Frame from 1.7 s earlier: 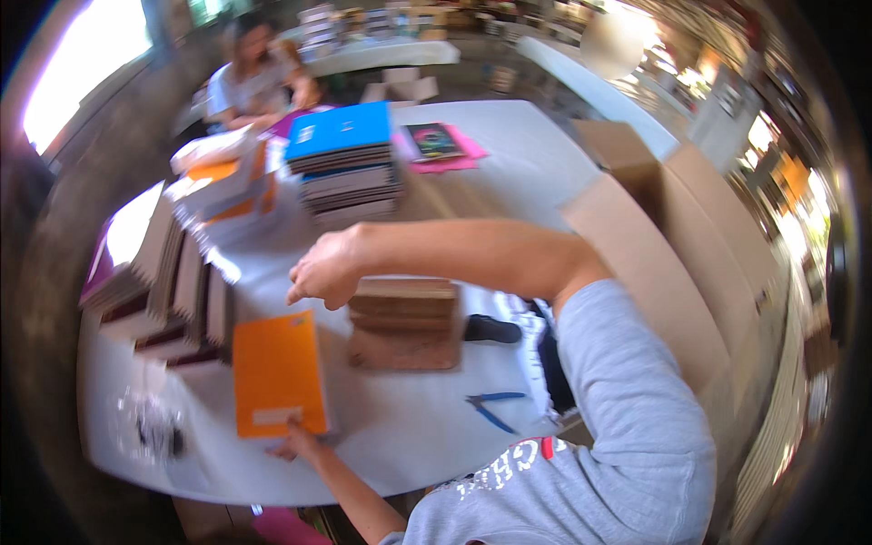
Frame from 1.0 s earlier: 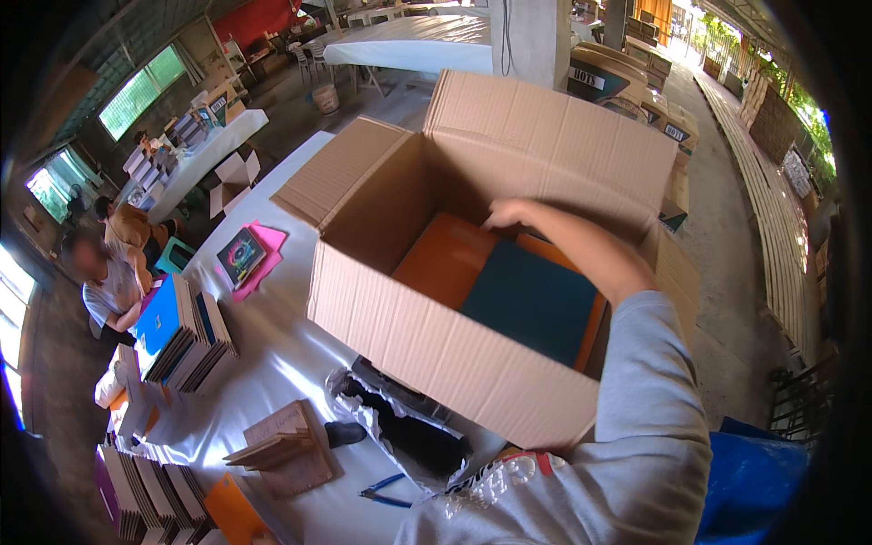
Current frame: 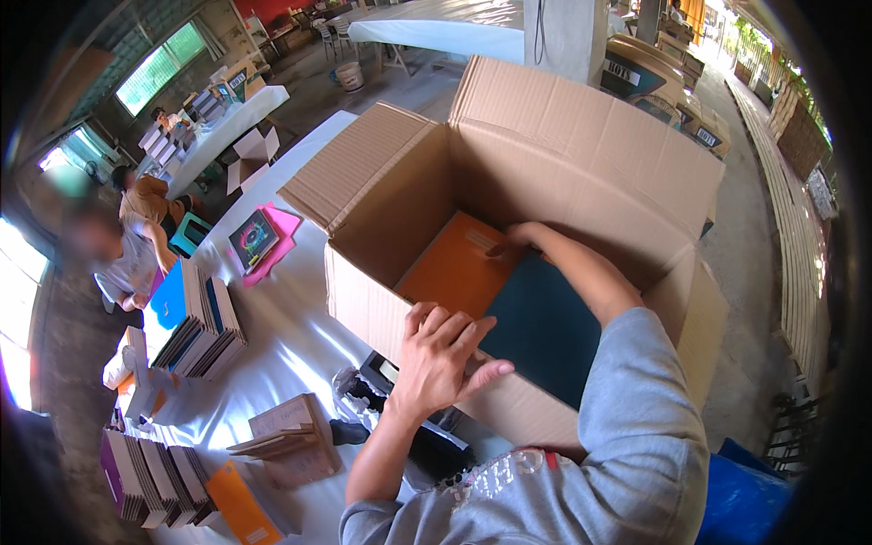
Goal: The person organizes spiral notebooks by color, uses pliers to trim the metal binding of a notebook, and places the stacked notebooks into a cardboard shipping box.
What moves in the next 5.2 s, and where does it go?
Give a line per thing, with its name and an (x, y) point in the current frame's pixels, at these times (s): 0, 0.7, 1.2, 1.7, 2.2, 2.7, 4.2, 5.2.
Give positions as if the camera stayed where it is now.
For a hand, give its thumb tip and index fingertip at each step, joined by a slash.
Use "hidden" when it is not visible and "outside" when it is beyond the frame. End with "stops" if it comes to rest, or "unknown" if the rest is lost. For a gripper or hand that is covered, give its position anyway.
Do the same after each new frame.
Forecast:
stack of spiral notebooks with orange top cover: (458, 267) (458, 274) (462, 271) (462, 278) (456, 274) (453, 277) (436, 290) (438, 294)
left hand: (510, 367)/(487, 324) (522, 377)/(501, 343) (521, 364)/(489, 352) (527, 361)/(496, 353) (524, 356)/(491, 353) (504, 352)/(482, 333) (415, 278)/(439, 254) (410, 272)/(442, 256)
right hand: (488, 261)/(506, 256) (476, 253)/(501, 254) (476, 239)/(493, 247) (494, 246)/(508, 257) (480, 248)/(500, 234) (479, 241)/(497, 241) (482, 252)/(453, 226) (471, 248)/(464, 239)

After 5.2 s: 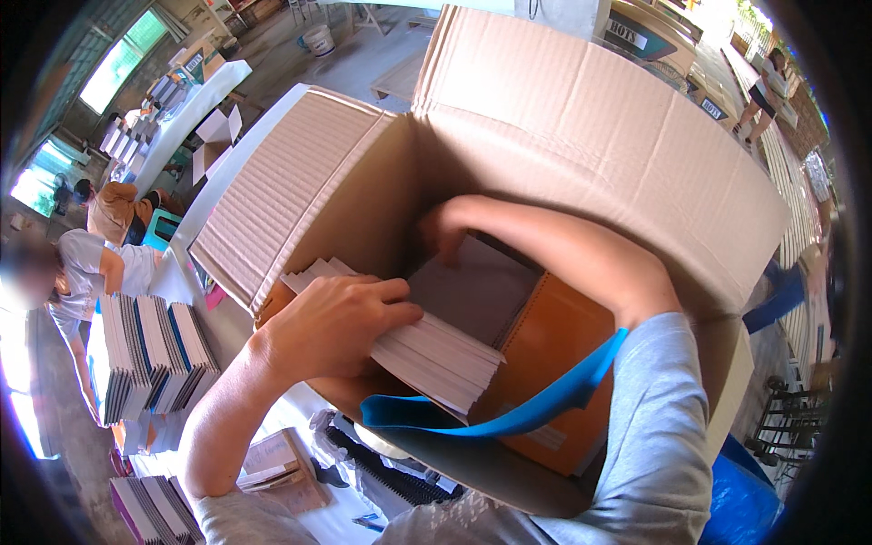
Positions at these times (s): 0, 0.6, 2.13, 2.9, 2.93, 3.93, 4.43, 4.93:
stack of spiral notebooks with orange top cover: (409, 352) (422, 332) (456, 291) (455, 281) (453, 276) hidden outside outside
left hand: (369, 340)/(410, 317) (377, 329)/(408, 306) (458, 299)/(474, 255) (426, 311)/(452, 255) (423, 313)/(451, 255) unknown
right hand: (452, 262)/(442, 246) (403, 260)/(396, 241) (606, 294)/(601, 280) (609, 289)/(615, 256) (607, 285)/(613, 251) unknown

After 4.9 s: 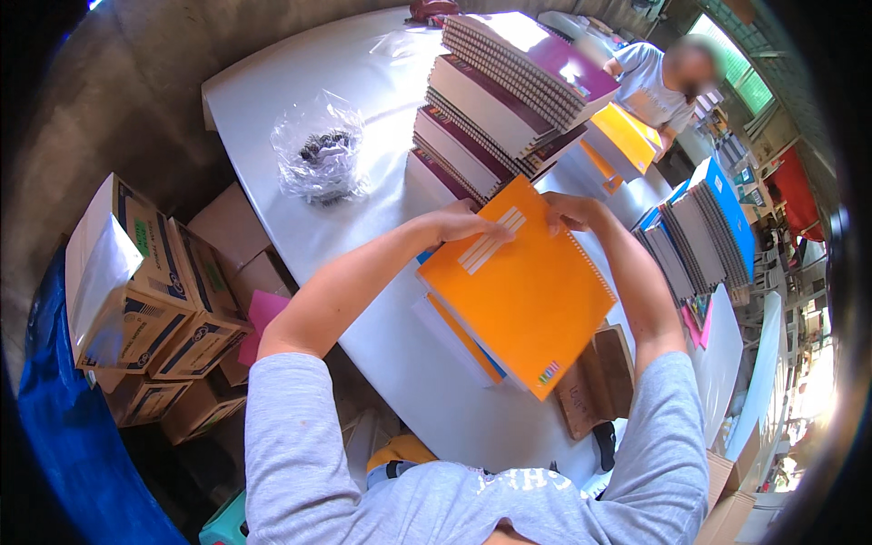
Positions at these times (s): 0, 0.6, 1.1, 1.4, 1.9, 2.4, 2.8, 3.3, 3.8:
wooden binding stand: (597, 381) (597, 381) (595, 382) (642, 421) (505, 475) (511, 443) (521, 444) (513, 450) (513, 450)
left hand: (517, 240)/(498, 223) (494, 241)/(482, 240) (350, 353)/(318, 332) (369, 433)/(345, 417) (379, 475)/(356, 462) (345, 425)/(335, 417) (329, 406)/(323, 400) (313, 389)/(306, 384) (459, 250)/(452, 229)
right hand: (548, 230)/(521, 219) (600, 283)/(605, 229) (615, 370)/(631, 352) (666, 399)/(678, 381) (528, 452)/(544, 433) (539, 454)/(555, 436) (539, 463)/(552, 446) (573, 368)/(602, 345) (567, 311)/(578, 310)

